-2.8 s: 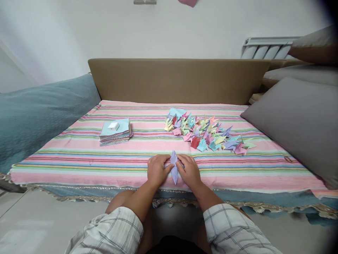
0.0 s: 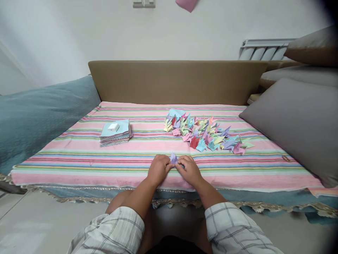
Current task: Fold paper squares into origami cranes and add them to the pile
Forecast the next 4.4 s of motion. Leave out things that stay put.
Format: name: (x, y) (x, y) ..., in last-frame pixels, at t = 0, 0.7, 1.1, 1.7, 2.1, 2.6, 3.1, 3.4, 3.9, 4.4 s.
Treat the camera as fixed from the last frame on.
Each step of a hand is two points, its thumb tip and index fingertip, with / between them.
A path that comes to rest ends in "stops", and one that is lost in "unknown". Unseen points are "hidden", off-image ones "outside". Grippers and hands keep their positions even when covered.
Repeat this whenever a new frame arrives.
left hand: (174, 164)/(171, 167) (172, 163)/(170, 169) (171, 163)/(171, 167) (171, 164)/(170, 162) (172, 163)/(174, 156) (171, 163)/(170, 156) (172, 164)/(172, 159) (173, 164)/(171, 161) (179, 170)/(172, 157) (175, 164)/(167, 158)
right hand: (176, 164)/(177, 166) (177, 162)/(177, 165) (177, 162)/(177, 166) (177, 162)/(178, 164) (177, 163)/(174, 157) (176, 162)/(174, 158) (176, 162)/(175, 157) (177, 162)/(176, 158) (177, 162)/(177, 165) (178, 160)/(177, 160)

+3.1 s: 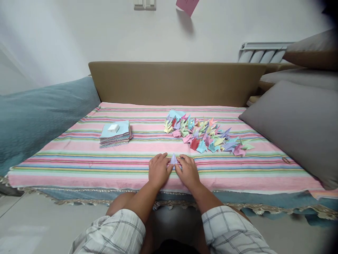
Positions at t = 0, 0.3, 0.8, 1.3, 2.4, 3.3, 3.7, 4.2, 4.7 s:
lavender origami crane: (174, 160) (174, 162) (176, 167) (171, 161) (173, 166) (175, 167) (174, 165) stops
left hand: (172, 165)/(172, 161) (173, 166)/(171, 162) (180, 172)/(173, 159) (175, 166)/(168, 159) (175, 166)/(172, 169) (177, 170)/(174, 171) (178, 170)/(173, 171) (175, 169)/(172, 170) (174, 168)/(172, 168)
right hand: (177, 164)/(176, 158) (177, 164)/(177, 159) (177, 164)/(178, 167) (179, 162)/(177, 162) (175, 166)/(176, 169) (177, 166)/(177, 168) (176, 166)/(176, 167) stops

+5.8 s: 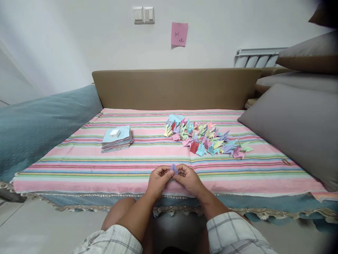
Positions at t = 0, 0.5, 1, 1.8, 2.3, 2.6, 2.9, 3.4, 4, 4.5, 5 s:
lavender origami crane: (174, 169) (171, 170) (173, 174) (174, 178) (174, 177) (174, 177) (175, 181) (174, 178) (173, 175) (172, 173) (171, 173)
left hand: (173, 171)/(172, 169) (174, 172)/(173, 174) (175, 175)/(175, 176) (177, 178)/(175, 179) (178, 179)/(176, 180) (178, 178)/(176, 179) (179, 184)/(177, 184) (178, 178)/(176, 179) (177, 175)/(174, 178) (176, 173)/(173, 175) (175, 172)/(172, 174)
right hand: (172, 177)/(175, 172) (171, 179)/(176, 172) (175, 175)/(174, 168) (178, 176)/(178, 172) (178, 176)/(175, 166) (178, 175)/(176, 169) (180, 180)/(177, 177) (178, 176)/(177, 177) (179, 174)/(176, 173) stops

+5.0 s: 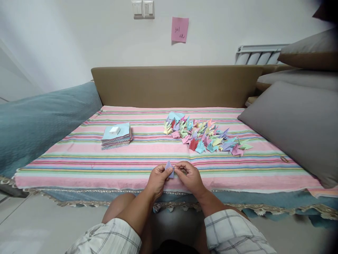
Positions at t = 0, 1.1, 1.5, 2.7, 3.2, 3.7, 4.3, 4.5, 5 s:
left hand: (174, 169)/(171, 171) (170, 166)/(170, 163) (170, 166)/(168, 164) (173, 168)/(171, 167) (171, 166)/(169, 168) (173, 167)/(169, 168) (173, 167)/(169, 168) (172, 165)/(171, 170) (172, 166)/(173, 173)
right hand: (175, 170)/(175, 167) (169, 174)/(169, 173) (170, 171)/(173, 175) (175, 168)/(173, 167) (174, 168)/(171, 167) (174, 168)/(175, 168) (176, 165)/(174, 166) (175, 166)/(174, 167) (175, 166)/(174, 169)

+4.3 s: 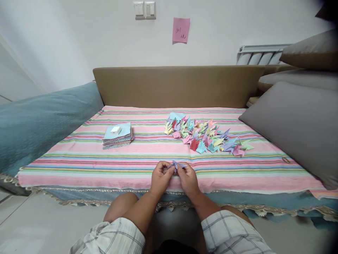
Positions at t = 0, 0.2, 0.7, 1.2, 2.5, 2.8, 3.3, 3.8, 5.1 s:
lavender origami crane: (174, 167) (174, 167) (174, 168) (175, 171) (174, 166) (175, 167) (176, 166) (177, 163) (180, 159)
left hand: (174, 167)/(170, 168) (172, 165)/(172, 170) (173, 165)/(174, 173) (173, 165)/(174, 174) (169, 160)/(171, 173) (170, 161)/(175, 165) (169, 160)/(174, 163) (169, 161)/(170, 164) (170, 162)/(170, 164)
right hand: (177, 165)/(175, 166) (176, 166)/(175, 167) (176, 166)/(175, 169) (177, 165)/(176, 173) (181, 161)/(180, 170) (182, 161)/(179, 169) (184, 159)/(182, 165) (187, 157)/(184, 164) (187, 160)/(186, 158)

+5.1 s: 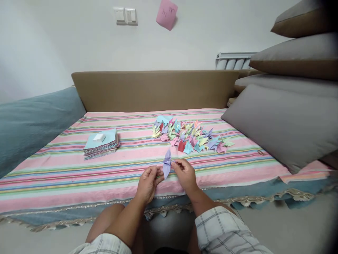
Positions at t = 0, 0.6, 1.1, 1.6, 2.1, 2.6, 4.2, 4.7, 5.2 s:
lavender origami crane: (167, 164) (214, 147) (210, 132) hidden hidden hidden hidden hidden hidden
light blue paper square: (101, 139) (101, 139) (101, 139) (101, 139) (101, 139) (101, 139) (105, 135) (98, 123) hidden
small white block: (99, 137) (99, 137) (99, 137) (99, 137) (99, 137) hidden hidden (88, 128) hidden
left hand: (157, 168)/(158, 169) (158, 167)/(158, 169) (159, 168)/(159, 171) (159, 169)/(160, 172) (159, 168)/(160, 167) (106, 143)/(107, 141) (109, 143)/(107, 144) (98, 128)/(98, 131) unknown
right hand: (174, 163)/(173, 161) (213, 150)/(213, 149) (201, 132)/(199, 134) (190, 136)/(190, 137) (179, 155)/(176, 153) (172, 169)/(170, 169) stops

